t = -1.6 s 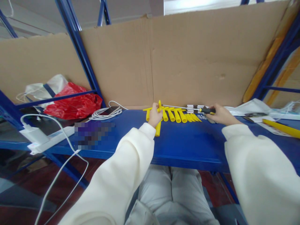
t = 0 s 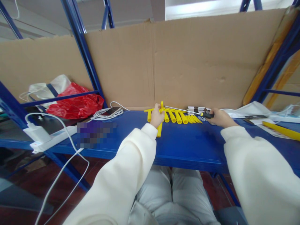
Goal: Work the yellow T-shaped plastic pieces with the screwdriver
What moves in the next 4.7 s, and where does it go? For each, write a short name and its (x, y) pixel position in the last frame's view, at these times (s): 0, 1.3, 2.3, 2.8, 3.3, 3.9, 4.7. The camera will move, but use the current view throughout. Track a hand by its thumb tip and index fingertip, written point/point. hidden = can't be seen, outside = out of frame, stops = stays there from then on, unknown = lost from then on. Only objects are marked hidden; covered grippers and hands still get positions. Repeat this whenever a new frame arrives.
black and yellow screwdriver: (201, 114) (200, 114) (200, 116) (196, 121) (187, 125) (185, 125) (184, 125)
yellow T-shaped scraper handle: (161, 121) (161, 120) (160, 120) (159, 118) (164, 119) (176, 120) (177, 118)
left hand: (163, 111)/(162, 107) (164, 110)/(161, 106) (163, 110)/(161, 107) (160, 109)/(157, 105) (166, 111)/(166, 107) (179, 118)/(182, 114) (179, 119)/(183, 115)
right hand: (206, 118)/(208, 116) (205, 119)/(206, 116) (204, 120)/(207, 118) (204, 124)/(206, 121) (190, 128)/(193, 125) (182, 115)/(182, 115) (182, 114)/(185, 117)

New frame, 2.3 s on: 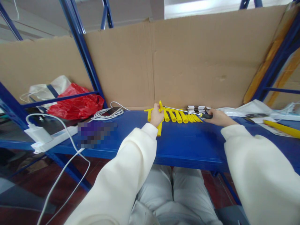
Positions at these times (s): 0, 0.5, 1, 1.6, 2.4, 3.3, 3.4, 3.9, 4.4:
black and yellow screwdriver: (200, 115) (196, 120) (187, 124) (186, 124) stops
yellow T-shaped scraper handle: (160, 119) (159, 118) (164, 118) (176, 119) (177, 118) (169, 118) (166, 119) (168, 118) (203, 116)
left hand: (163, 110)/(161, 106) (160, 109)/(157, 104) (166, 111)/(167, 106) (179, 117)/(182, 113) (179, 118)/(183, 114) (173, 113)/(172, 108) (169, 111)/(168, 107) (170, 111)/(170, 107) (203, 109)/(201, 104)
right hand: (204, 119)/(207, 117) (204, 123)/(206, 120) (191, 128)/(193, 124) (182, 115)/(183, 115) (183, 114)/(185, 116) (195, 111)/(196, 113) (203, 113)/(204, 114) (206, 119)/(205, 122) (214, 114)/(212, 114)

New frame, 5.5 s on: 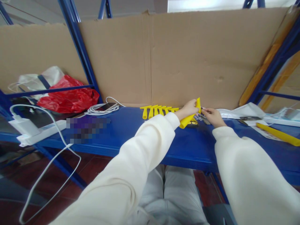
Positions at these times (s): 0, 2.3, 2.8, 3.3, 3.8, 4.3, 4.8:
yellow T-shaped scraper handle: (190, 116) (178, 117) stops
left hand: (197, 109)/(201, 107) (174, 119)/(185, 117) (175, 120)/(185, 117) (175, 120)/(183, 117) (176, 121)/(182, 120) stops
right hand: (200, 110)/(200, 112) (201, 120)/(205, 121) (205, 120)/(205, 118) (199, 116)/(200, 114) (187, 117)/(180, 111) (187, 118)/(178, 114) (190, 111)/(188, 111)

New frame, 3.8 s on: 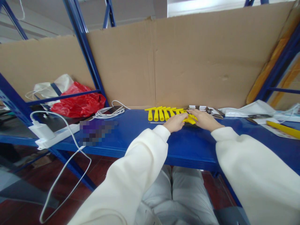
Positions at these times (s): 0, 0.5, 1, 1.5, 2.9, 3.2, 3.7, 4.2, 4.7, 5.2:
yellow T-shaped scraper handle: (185, 119) (186, 119) (185, 119) (182, 116) (184, 116) (184, 115) (194, 112) (194, 110) (151, 105) (146, 113)
small yellow plastic clamp plate: hidden hidden (198, 115) (202, 114) (192, 115) hidden hidden hidden hidden hidden
left hand: (182, 122)/(188, 120) (183, 122)/(189, 120) (184, 121)/(189, 119) (180, 119)/(187, 117) (181, 119)/(189, 115) (180, 118)/(188, 112) (183, 121)/(189, 112) (183, 120)/(192, 115) (152, 111)/(153, 104) (148, 116)/(149, 111)
right hand: (192, 117)/(185, 111) (193, 118)/(184, 115) (196, 111)/(193, 111) (202, 114)/(201, 111) (188, 110)/(193, 117) (184, 112)/(191, 117) (205, 102)/(212, 107) (203, 103)/(208, 108) (199, 108)/(201, 109) (197, 108)/(200, 110)

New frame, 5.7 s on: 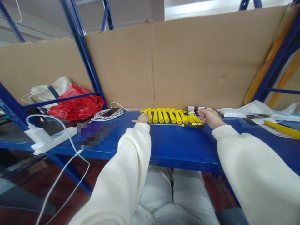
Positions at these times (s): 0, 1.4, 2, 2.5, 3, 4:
right hand: (195, 109)/(199, 111) (194, 109)/(198, 111) (195, 110)/(197, 112) (196, 110)/(196, 112) (194, 112)/(194, 114) (205, 115)/(204, 114)

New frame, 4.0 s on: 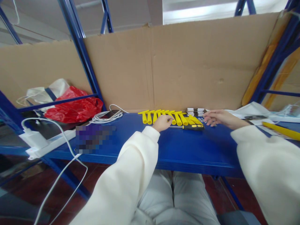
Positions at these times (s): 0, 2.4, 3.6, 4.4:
yellow T-shaped scraper with blade: (282, 131) hidden (174, 113) (172, 116)
black and white cardboard sleeve: (257, 119) hidden (171, 108) (174, 110)

